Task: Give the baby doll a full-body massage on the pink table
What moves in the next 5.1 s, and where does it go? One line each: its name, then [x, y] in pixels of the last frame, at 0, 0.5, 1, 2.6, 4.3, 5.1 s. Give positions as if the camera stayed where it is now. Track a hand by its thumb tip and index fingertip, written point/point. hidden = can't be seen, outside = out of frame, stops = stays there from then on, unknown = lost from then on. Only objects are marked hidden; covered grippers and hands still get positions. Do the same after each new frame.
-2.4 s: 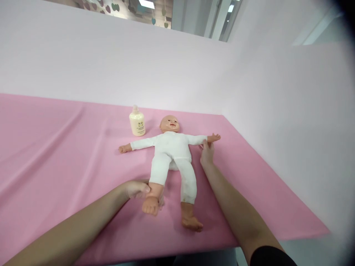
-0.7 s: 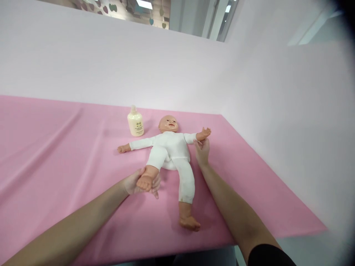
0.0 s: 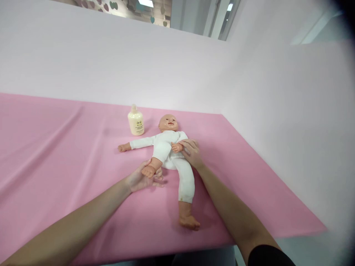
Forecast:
left hand: [152, 158]/[154, 174] [145, 210]/[158, 211] [146, 175]/[153, 188] [136, 177]/[146, 191] [144, 197]/[156, 204] [154, 160]/[160, 171]
right hand: [182, 149]/[179, 143] [203, 139]/[208, 134] [200, 138]/[202, 134] [201, 139]/[204, 133] [203, 139]/[205, 135] [182, 150]/[180, 144]

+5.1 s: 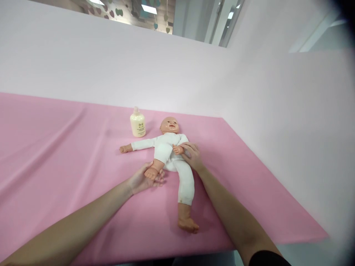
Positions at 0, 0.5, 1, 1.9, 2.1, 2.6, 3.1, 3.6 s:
left hand: [154, 161]/[160, 173] [148, 206]/[161, 207] [140, 195]/[153, 207] [150, 160]/[159, 172] [150, 160]/[159, 172] unknown
right hand: [182, 152]/[180, 146] [200, 142]/[204, 135] [204, 142]/[205, 139] [183, 152]/[182, 145] [183, 152]/[181, 145] [202, 141]/[205, 137] [203, 141]/[205, 138] [182, 152]/[182, 145]

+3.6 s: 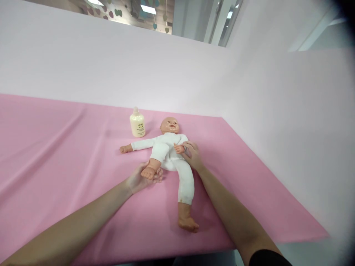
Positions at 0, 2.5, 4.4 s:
left hand: [149, 160]/[156, 172] [154, 197]/[162, 196] unknown
right hand: [182, 152]/[182, 145] [207, 141]/[211, 137] [206, 138]/[204, 139]

